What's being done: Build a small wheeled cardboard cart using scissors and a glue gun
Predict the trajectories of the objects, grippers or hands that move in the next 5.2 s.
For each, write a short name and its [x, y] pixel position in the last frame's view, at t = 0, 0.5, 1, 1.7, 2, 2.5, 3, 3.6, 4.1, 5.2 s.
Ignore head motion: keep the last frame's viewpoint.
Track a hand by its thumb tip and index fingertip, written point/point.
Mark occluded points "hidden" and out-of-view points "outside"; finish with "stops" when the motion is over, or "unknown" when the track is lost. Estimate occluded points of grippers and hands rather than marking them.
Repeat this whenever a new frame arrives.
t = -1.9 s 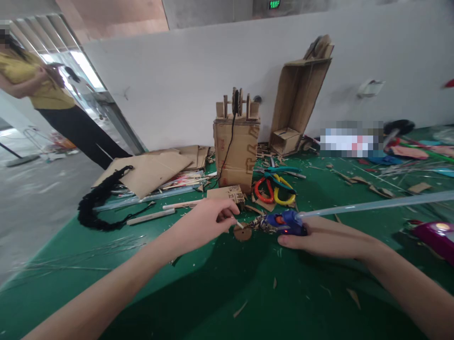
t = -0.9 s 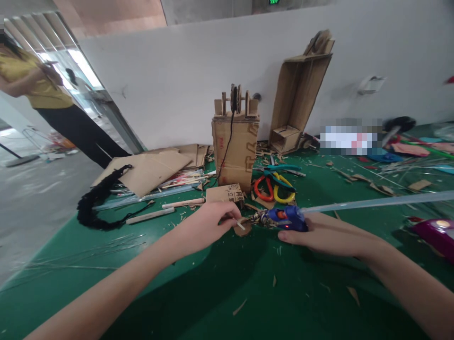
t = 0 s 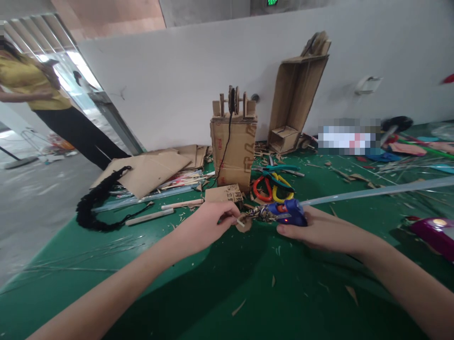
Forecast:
blue hot glue gun: [286, 211] [295, 196] [322, 172] [338, 197] stops
short wooden dowel: [240, 223] [241, 222] [240, 218] [238, 208] [235, 199] [233, 190] [244, 204] [246, 204] [245, 206] [242, 207]
round cardboard wheel: [244, 224] [244, 224] [244, 224] [244, 224] [241, 227] [254, 200] [250, 208] [250, 210] [250, 213] [246, 212]
left hand: [235, 218]/[240, 222] [236, 216]/[240, 222] [233, 213]/[237, 217] [232, 204]/[235, 206] [230, 196]/[231, 194] [224, 193]/[226, 190] [233, 207]/[239, 208] [234, 208]/[242, 207] [231, 220]/[243, 215] [239, 218]/[246, 192]
right hand: [275, 230]/[280, 227] [282, 208]/[282, 219] [318, 186]/[326, 168] [278, 222]/[270, 205] [245, 238]/[234, 227] [264, 197]/[255, 190] [261, 207]/[253, 199] [260, 209]/[253, 201] [257, 209]/[252, 203] [254, 207]/[248, 204]

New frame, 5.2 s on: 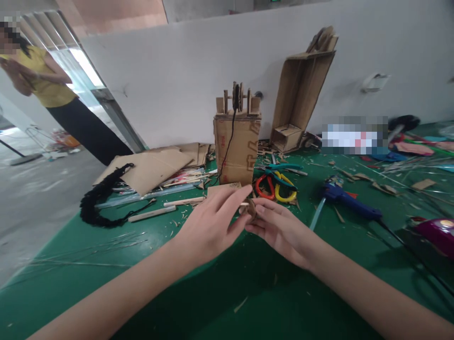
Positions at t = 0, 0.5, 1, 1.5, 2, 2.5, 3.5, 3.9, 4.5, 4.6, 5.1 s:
blue hot glue gun: [342, 195] [342, 195] [337, 193] [338, 191] [338, 191] [338, 191] [338, 191] [346, 181] [351, 173] [358, 168] [305, 196]
short wooden dowel: [245, 204] [249, 204] [239, 191] [239, 184] [259, 215] [256, 221] [257, 217] [244, 202] [233, 184] [235, 183] [229, 183]
round cardboard wheel: [250, 209] [248, 207] [236, 193] [236, 192] [251, 218] [250, 221] [250, 220] [241, 203] [232, 190] [234, 190] [228, 192]
left hand: [243, 216]/[250, 189] [245, 209]/[245, 205] [237, 196]/[237, 188] [233, 192]/[231, 189] [248, 216]/[248, 209] [249, 219]/[252, 213] [249, 218]/[250, 213] [242, 206]/[240, 197] [233, 191]/[228, 185] [233, 191]/[230, 185] [223, 190]/[225, 182]
right hand: [257, 204]/[252, 202] [256, 202]/[249, 208] [349, 205]/[350, 202] [329, 183]/[325, 175] [273, 221]/[265, 205] [267, 224]/[257, 224] [278, 216]/[268, 198] [314, 200]/[302, 185] [339, 181]/[349, 180] [329, 175]/[336, 180] [284, 207]/[281, 208]

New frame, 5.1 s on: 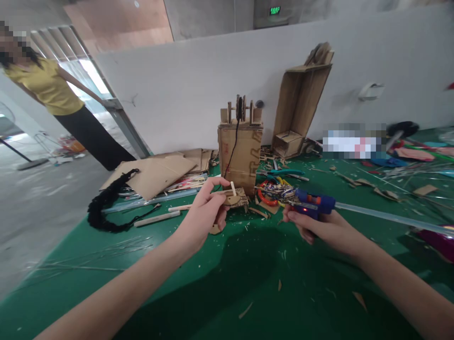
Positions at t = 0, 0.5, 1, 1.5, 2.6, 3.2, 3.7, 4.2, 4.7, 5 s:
blue hot glue gun: [306, 202] [308, 208] [308, 209] [305, 213] [307, 217] [308, 219] stops
short wooden dowel: [233, 189] [235, 191] [239, 193] [243, 196] [244, 194] [241, 195] [240, 198] [238, 204] [241, 201] [243, 204]
round cardboard wheel: [233, 198] [235, 199] [239, 200] [241, 204] [241, 203] [240, 203] [240, 204] [239, 207] [241, 205] [241, 203]
left hand: [227, 196]/[229, 188] [232, 198]/[229, 198] [235, 199]/[237, 197] [236, 201]/[234, 200] [236, 199]/[240, 197] [236, 200]/[238, 197] [237, 199]/[238, 199] [234, 198]/[240, 197] [237, 201]/[241, 195] [238, 201]/[236, 195]
right hand: [286, 213]/[283, 214] [283, 220]/[280, 222] [284, 220]/[279, 222] [281, 228]/[286, 236] [281, 235]/[299, 245] [283, 233]/[298, 247] [281, 235]/[295, 246] [281, 239]/[293, 249] [281, 241]/[294, 246] [282, 234]/[294, 243]

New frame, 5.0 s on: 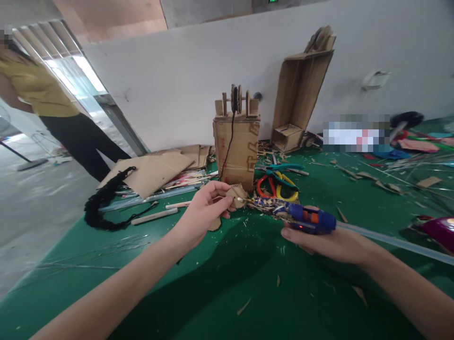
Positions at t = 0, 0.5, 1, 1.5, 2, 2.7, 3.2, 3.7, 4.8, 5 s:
blue hot glue gun: [306, 217] [305, 219] [302, 221] [302, 222] [305, 220] [307, 220] [307, 219] [305, 218] [307, 195] [306, 192]
short wooden dowel: [240, 200] [238, 207] [236, 213] [237, 215] [239, 207] [239, 198] [239, 196] [239, 196] [230, 177] [233, 176]
round cardboard wheel: [238, 199] [238, 200] [239, 202] [240, 201] [238, 200] [237, 201] [237, 200] [238, 200] [229, 183] [231, 185]
left hand: [234, 197]/[232, 191] [234, 197]/[237, 190] [235, 197]/[241, 190] [236, 198]/[239, 191] [233, 197]/[235, 189] [235, 196]/[237, 191] [235, 196]/[237, 192] [235, 196]/[236, 192] [228, 182]/[224, 174] [230, 183]/[226, 174]
right hand: [279, 230]/[292, 239] [279, 238]/[292, 243] [279, 241]/[290, 244] [281, 240]/[288, 245] [280, 238]/[291, 242] [280, 235]/[293, 239] [281, 235]/[292, 237] [280, 235]/[291, 237] [302, 200]/[309, 199] [303, 199]/[309, 198]

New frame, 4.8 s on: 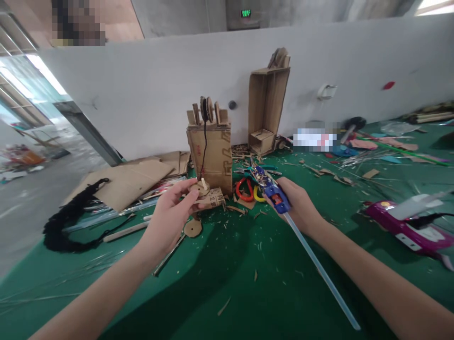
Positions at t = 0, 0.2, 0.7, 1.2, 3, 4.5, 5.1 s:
blue hot glue gun: [275, 194] [274, 192] [267, 218] [256, 232] [270, 217] [263, 223] [273, 216]
short wooden dowel: [204, 183] [207, 182] [211, 186] [221, 195] [214, 206] [213, 219] [209, 210]
round cardboard wheel: [203, 189] [205, 191] [208, 195] [211, 200] [211, 197] [212, 204] [209, 201]
left hand: [200, 189]/[199, 180] [202, 189]/[201, 181] [206, 194]/[202, 185] [215, 206]/[207, 193] [202, 201]/[209, 191] [204, 205]/[218, 193] [202, 201]/[208, 184]
right hand: [271, 198]/[276, 197] [273, 197]/[276, 196] [257, 221]/[262, 218] [252, 235]/[255, 232] [249, 228]/[259, 232] [244, 238]/[261, 240] [247, 225]/[253, 226]

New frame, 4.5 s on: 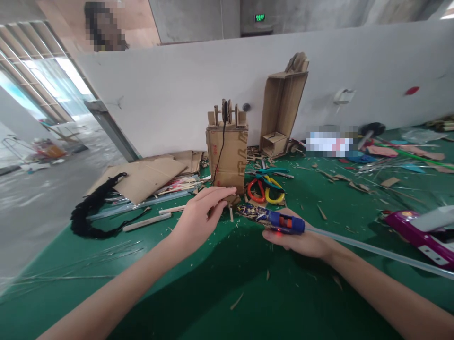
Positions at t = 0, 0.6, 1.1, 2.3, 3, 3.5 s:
blue hot glue gun: [282, 222] [292, 215] [304, 181] [311, 195] [318, 197] [318, 197]
short wooden dowel: [231, 214] [227, 207] [186, 176] [185, 219] stops
round cardboard wheel: [231, 200] [227, 197] [184, 174] [185, 221] stops
round cardboard wheel: [207, 225] [207, 225] [207, 225] [207, 225] [208, 223] [231, 241]
left hand: [223, 201]/[236, 191] [220, 197]/[226, 182] [185, 174]/[186, 170] [174, 221]/[189, 199] [211, 230]/[213, 229] [226, 252]/[235, 247]
right hand: [261, 235]/[277, 239] [263, 223]/[269, 225] [304, 192]/[310, 179] [310, 200]/[324, 203] [277, 207]/[267, 202] [237, 211]/[230, 194]

